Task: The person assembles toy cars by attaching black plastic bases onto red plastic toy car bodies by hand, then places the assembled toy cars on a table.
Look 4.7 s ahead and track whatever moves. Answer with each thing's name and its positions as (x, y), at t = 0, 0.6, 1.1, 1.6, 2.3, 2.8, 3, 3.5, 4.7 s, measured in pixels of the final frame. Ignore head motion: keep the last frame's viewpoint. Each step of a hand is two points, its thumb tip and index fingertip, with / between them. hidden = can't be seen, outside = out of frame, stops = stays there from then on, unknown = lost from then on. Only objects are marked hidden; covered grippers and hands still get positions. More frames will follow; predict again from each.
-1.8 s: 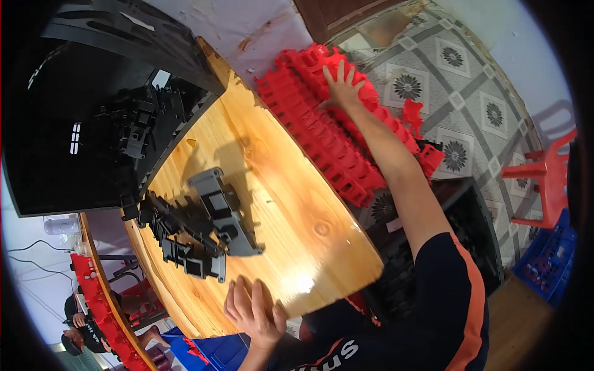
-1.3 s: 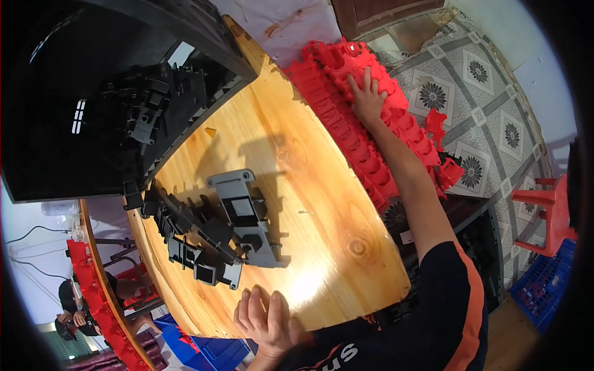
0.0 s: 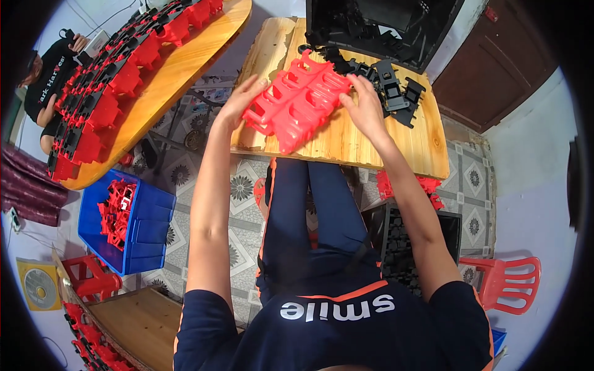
stack of red toy car bodies: (297, 100) (292, 87) (287, 77) stops
red toy car body: hidden hidden (306, 66) (315, 135) (320, 147) (328, 156) (315, 151) (285, 115) hidden
black toy car base: (408, 102) (408, 102) (408, 102) (409, 102) (341, 133) (343, 149) (329, 146) (301, 111) hidden
left hand: (258, 85)/(250, 79) (315, 110)/(323, 88) (312, 64)/(279, 52) (289, 130)/(300, 118) (318, 135)/(312, 118) (336, 140)/(302, 116) (323, 131)/(295, 109) (300, 113)/(260, 95) unknown
right hand: (335, 95)/(342, 76) (345, 73)/(345, 79) (338, 91)/(341, 85) (409, 111)/(413, 105) (354, 161)/(353, 141) (339, 121)/(346, 100) (331, 117)/(332, 92) (321, 123)/(306, 102) (219, 242)/(204, 232)

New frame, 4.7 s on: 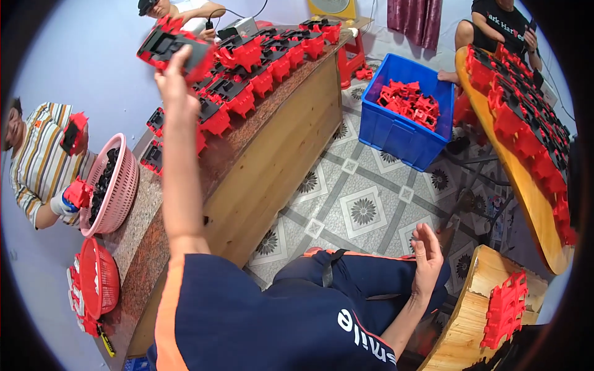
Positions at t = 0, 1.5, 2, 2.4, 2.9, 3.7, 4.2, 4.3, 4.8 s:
black toy car base: outside outside outside outside outside (457, 361) (453, 357) (452, 353) (452, 345)
left hand: (191, 49)/(180, 47) (456, 273)/(472, 267) (479, 344)/(502, 334) (490, 318)/(504, 316) (463, 348)/(482, 322) (456, 346)/(484, 322) (453, 345)/(482, 323) (454, 343)/(481, 322) (472, 339)/(488, 315)
right hand: (419, 240)/(426, 223) outside outside (495, 345)/(503, 343) outside outside/(458, 367) (439, 370)/(453, 362) (436, 366)/(450, 358) (471, 347)/(485, 347)

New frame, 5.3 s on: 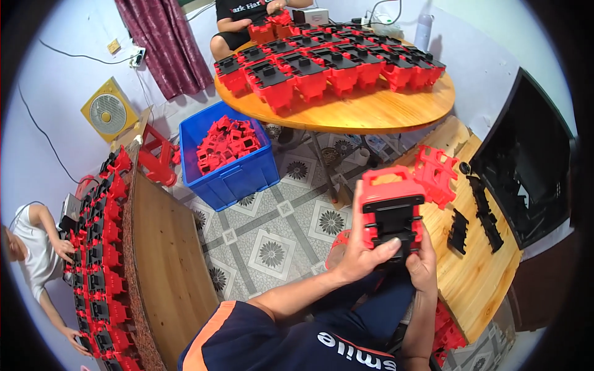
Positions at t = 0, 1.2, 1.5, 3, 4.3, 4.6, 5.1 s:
red toy car body: (392, 199) (194, 93) (218, 75) (248, 60) hidden hidden hidden
black toy car base: (394, 225) (194, 89) (215, 65) (241, 49) hidden hidden hidden
assembled red and black toy car: (230, 74) (231, 69) (240, 58) (254, 44) hidden hidden hidden
left hand: (394, 243)/(357, 185) (188, 86)/(188, 85) (204, 61)/(204, 63) (230, 46)/(236, 50) (256, 57)/(246, 39) (290, 67)/(269, 55) (431, 167)/(421, 147)
right hand: (414, 264)/(411, 212) (226, 64)/(233, 55) (238, 54)/(241, 47) (258, 46)/(255, 37) (442, 99)/(447, 84) (463, 248)/(474, 235) (447, 195)/(453, 185)

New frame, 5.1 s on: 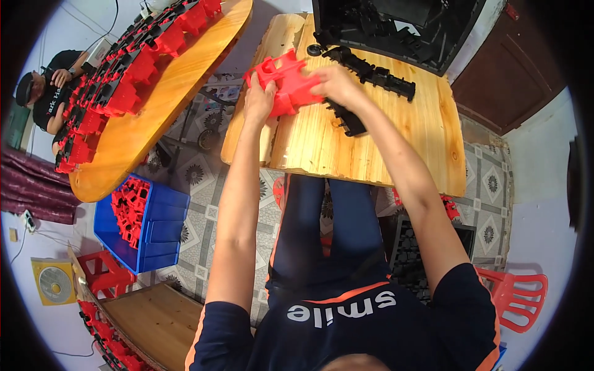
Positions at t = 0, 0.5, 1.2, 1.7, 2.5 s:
stack of red toy car bodies: (271, 80) (258, 87) stops
red toy car body: (291, 87) (302, 90) (301, 152) (302, 169) (272, 150)
black toy car base: (347, 118) (347, 118) (328, 138) (318, 154) (289, 169)
left hand: (273, 77)/(252, 68) (301, 85)/(278, 71) (298, 163)/(276, 127) (310, 169)/(272, 135) (263, 165)/(218, 143)
right hand: (309, 88)/(309, 73) (350, 91)/(343, 77) (349, 159)/(355, 149) (326, 178)/(339, 164) (303, 204)/(300, 142)

